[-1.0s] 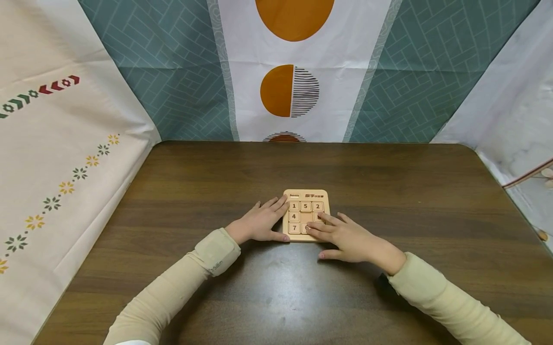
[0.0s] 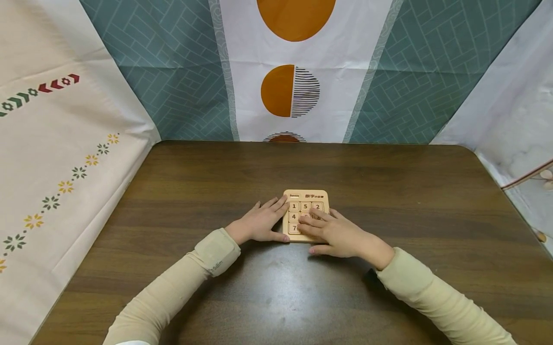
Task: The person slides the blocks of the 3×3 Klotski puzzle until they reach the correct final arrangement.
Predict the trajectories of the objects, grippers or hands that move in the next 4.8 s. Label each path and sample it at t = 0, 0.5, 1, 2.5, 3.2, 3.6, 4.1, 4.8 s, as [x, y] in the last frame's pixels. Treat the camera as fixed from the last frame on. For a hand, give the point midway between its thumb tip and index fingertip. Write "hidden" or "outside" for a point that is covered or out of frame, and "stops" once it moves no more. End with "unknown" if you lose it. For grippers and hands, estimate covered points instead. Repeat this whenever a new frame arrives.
wooden number 6 tile: [307, 220] [306, 217] [306, 217] hidden [306, 217] [303, 217] [295, 217] [295, 217]
wooden number 7 tile: [295, 228] [299, 229] [307, 229] hidden [307, 229] stops
wooden number 4 tile: [294, 217] [294, 217] [294, 217] [294, 221] [295, 229] stops
right hand: [300, 239] [298, 246] [307, 245] [295, 238] [302, 234] [302, 231] [296, 231] [302, 223]

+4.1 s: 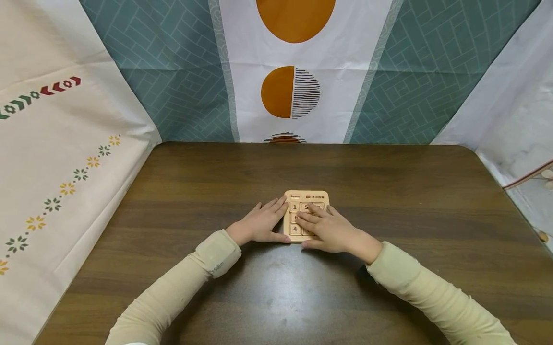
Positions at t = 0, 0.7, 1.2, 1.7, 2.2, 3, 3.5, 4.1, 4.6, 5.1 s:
wooden number 8 tile: hidden hidden hidden [319, 219] [319, 219] [319, 218] [319, 218] [318, 208] stops
wooden number 2 tile: hidden hidden hidden [318, 207] [314, 208] [307, 207] stops
right hand: [296, 232] [303, 223] [304, 231] [314, 222] [313, 221] [309, 223] [315, 233] [314, 223] [317, 237] [318, 247]

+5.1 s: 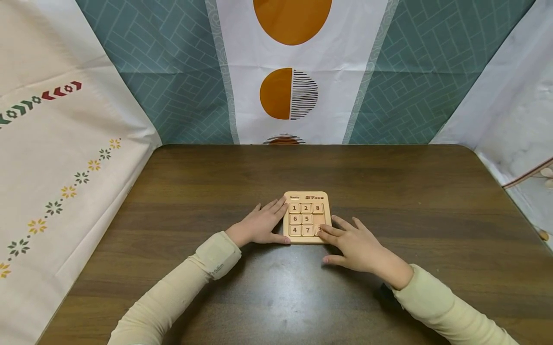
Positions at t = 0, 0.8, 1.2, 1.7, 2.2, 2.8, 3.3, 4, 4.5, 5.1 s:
wooden number 3 tile: [320, 229] [319, 218] [319, 218] [319, 218] [319, 218] [319, 218] [319, 218] [319, 218] [318, 218] [307, 218]
wooden number 7 tile: [308, 230] [308, 230] [308, 230] [314, 230] [321, 229] hidden hidden hidden [320, 229] [320, 229]
wooden number 5 tile: [307, 218] [307, 218] [307, 218] [307, 218] [307, 218] [307, 224] [307, 228] stops

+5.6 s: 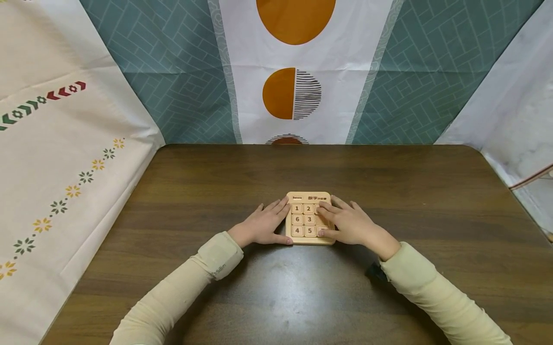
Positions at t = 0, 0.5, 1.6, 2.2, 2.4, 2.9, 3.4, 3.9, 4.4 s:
wooden number 2 tile: [308, 209] [308, 209] [309, 208] [317, 209] stops

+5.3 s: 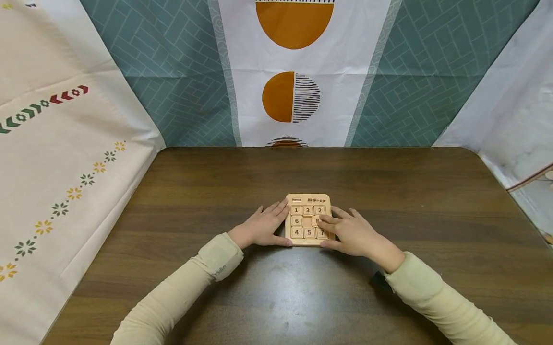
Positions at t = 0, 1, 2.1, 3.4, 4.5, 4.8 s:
wooden number 7 tile: [321, 233] [321, 231] [321, 222] stops
wooden number 4 tile: [296, 233] [296, 233] [296, 233] [296, 233] [307, 233] [309, 232]
right hand: [316, 234] [316, 240] [317, 237] [315, 248] [307, 247] [310, 246]

